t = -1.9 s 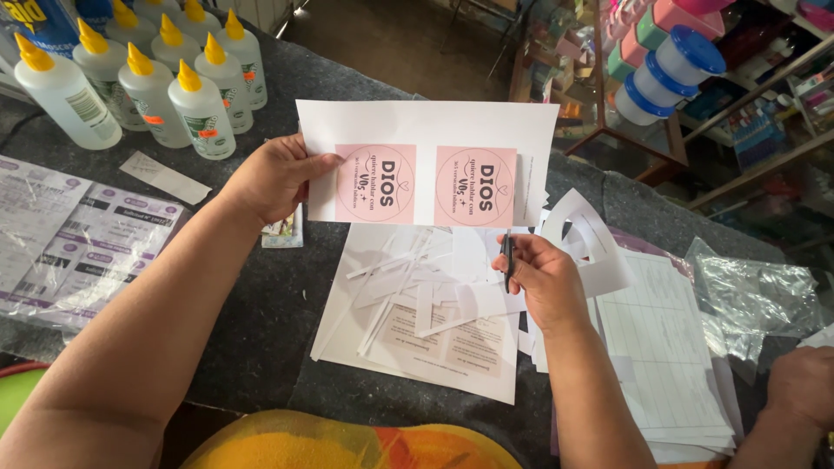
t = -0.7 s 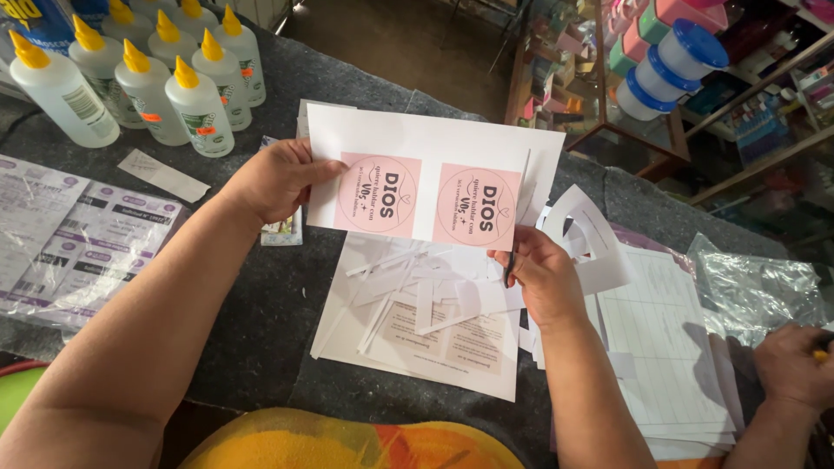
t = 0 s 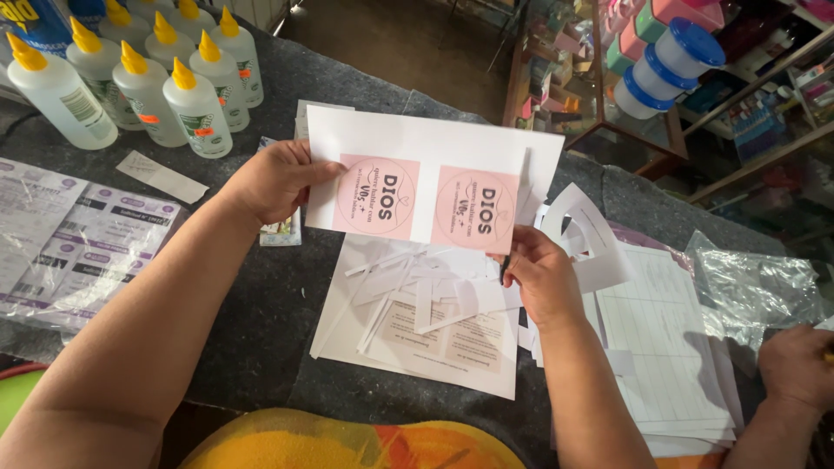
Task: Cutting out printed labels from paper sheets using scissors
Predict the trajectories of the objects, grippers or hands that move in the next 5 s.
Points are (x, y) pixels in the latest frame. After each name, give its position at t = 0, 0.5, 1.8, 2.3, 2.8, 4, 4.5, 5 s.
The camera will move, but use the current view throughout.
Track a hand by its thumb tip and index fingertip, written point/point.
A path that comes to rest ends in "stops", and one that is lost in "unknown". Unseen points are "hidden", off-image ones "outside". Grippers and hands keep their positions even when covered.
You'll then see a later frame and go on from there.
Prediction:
white sheet with two pink DIOS labels: (430, 180) (421, 187) (439, 156) (441, 160) (443, 159) (442, 157) stops
black-handled scissors: (504, 263) (505, 269) (469, 251) stops
left hand: (347, 169)/(351, 163) (349, 175)/(352, 169) (366, 163)/(364, 164) stops
right hand: (492, 252)/(502, 233) (501, 252)/(504, 230) (461, 277)/(458, 249) (467, 276)/(457, 250) (468, 276)/(459, 249) (463, 270)/(462, 253) stops

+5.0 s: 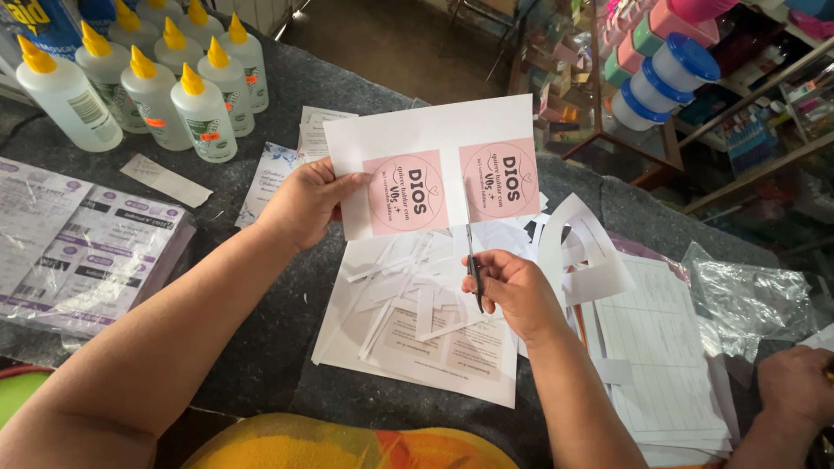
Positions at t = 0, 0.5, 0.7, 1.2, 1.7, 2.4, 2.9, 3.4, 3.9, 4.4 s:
white sheet with two pink DIOS labels: (439, 168) (454, 191) (455, 190) (453, 186) (446, 185) (431, 168) (436, 171) (438, 170) (437, 172) (434, 166)
left hand: (366, 176)/(368, 174) (376, 189)/(376, 189) (382, 190)/(383, 191) (373, 191)/(371, 192) (382, 189)/(380, 190) (371, 178)/(371, 179) stops
right hand: (465, 279)/(468, 264) (463, 278)/(465, 256) (463, 275)/(467, 254) (466, 274)/(470, 256) (468, 272)/(472, 254) (461, 291)/(449, 265) (458, 287)/(448, 261) (460, 288)/(449, 263) (458, 287)/(448, 261) (456, 285)/(454, 266)

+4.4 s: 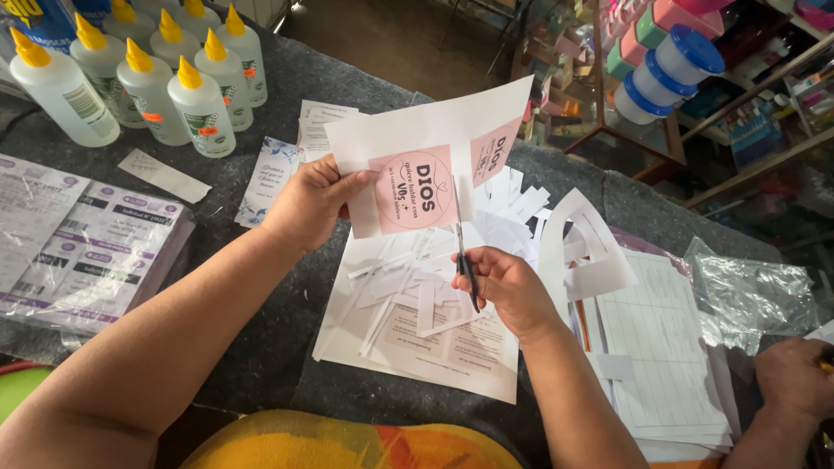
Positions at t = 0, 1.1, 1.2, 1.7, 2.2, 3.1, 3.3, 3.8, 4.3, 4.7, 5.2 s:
white sheet with two pink DIOS labels: (435, 160) (441, 180) (449, 187) (452, 183) (441, 185) (411, 146) (407, 148) (412, 151) (409, 151) stops
black-handled scissors: (463, 255) (465, 258) (466, 261) (467, 258) (468, 258) (407, 266) (414, 263) (420, 259) stops
left hand: (369, 176)/(369, 178) (387, 184)/(386, 184) (393, 192)/(394, 191) (383, 193)/(386, 192) (389, 194)/(392, 192) (374, 175)/(383, 170) (377, 179)/(388, 167) stops
right hand: (457, 281)/(456, 261) (453, 279)/(455, 254) (454, 278)/(456, 255) (458, 274)/(460, 255) (459, 269)/(463, 256) (405, 298)/(402, 276) (413, 296)/(409, 273) (419, 293)/(413, 266) stops

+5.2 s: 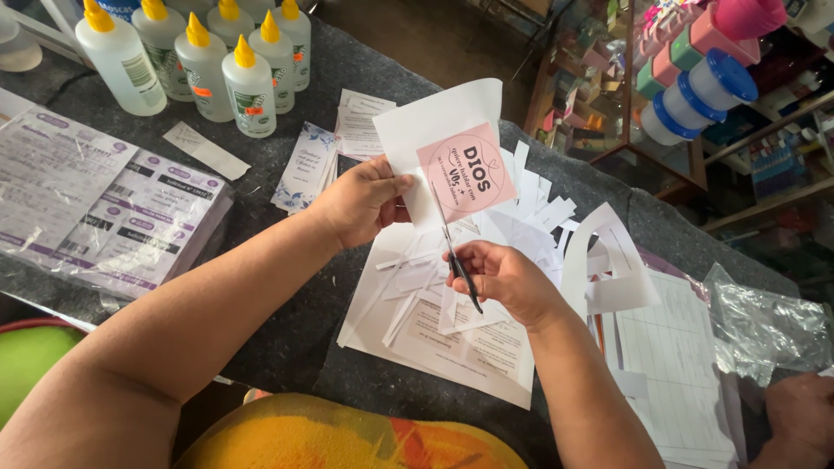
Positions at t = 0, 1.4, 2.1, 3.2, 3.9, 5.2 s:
white sheet with two pink DIOS labels: (446, 151) (440, 163) (454, 188) (454, 185) (439, 225) (447, 201)
black-handled scissors: (452, 255) (454, 263) (450, 262) (451, 262) (468, 303) (453, 280)
left hand: (413, 179)/(427, 162) (404, 166)/(415, 161) (407, 178)/(412, 184) (408, 175)/(415, 180) (422, 211)/(420, 208) (429, 209)/(437, 189)
right hand: (450, 288)/(445, 261) (449, 291)/(451, 270) (438, 276)/(436, 258) (442, 279)/(446, 258) (475, 326)/(469, 306) (446, 306)/(447, 285)

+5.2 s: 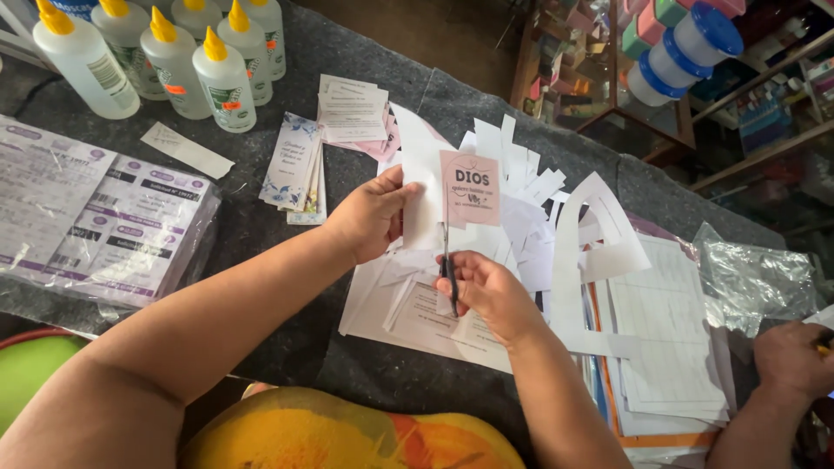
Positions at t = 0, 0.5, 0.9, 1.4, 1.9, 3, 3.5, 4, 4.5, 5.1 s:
left hand: (419, 188)/(425, 168) (419, 190)/(423, 167) (422, 184)/(427, 159) (420, 186)/(424, 162) (416, 183)/(421, 161) (418, 181)/(425, 162) (403, 160)/(413, 156) (417, 181)/(423, 182) stops

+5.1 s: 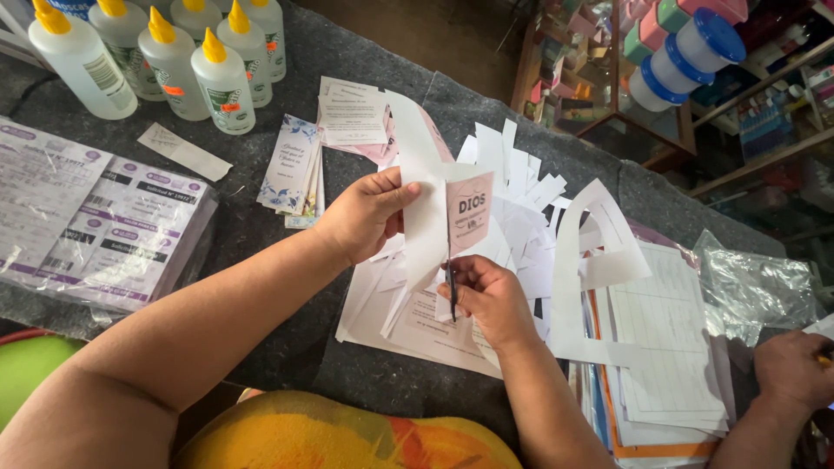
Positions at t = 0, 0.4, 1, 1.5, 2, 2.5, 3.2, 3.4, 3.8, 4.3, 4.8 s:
white sheet with two pink DIOS labels: (435, 193) (419, 187) (431, 193) (430, 193) (435, 199) (436, 201) (437, 202) (435, 202) (444, 212) stops
left hand: (421, 185)/(429, 184) (394, 152)/(403, 150) (412, 171)/(416, 171) (410, 166)/(417, 167) (410, 180)/(414, 182) (413, 173)/(422, 170) (416, 172)/(423, 171) (420, 174)/(431, 174) (428, 194)/(431, 198) (436, 192)/(437, 198) (438, 189)/(437, 196)

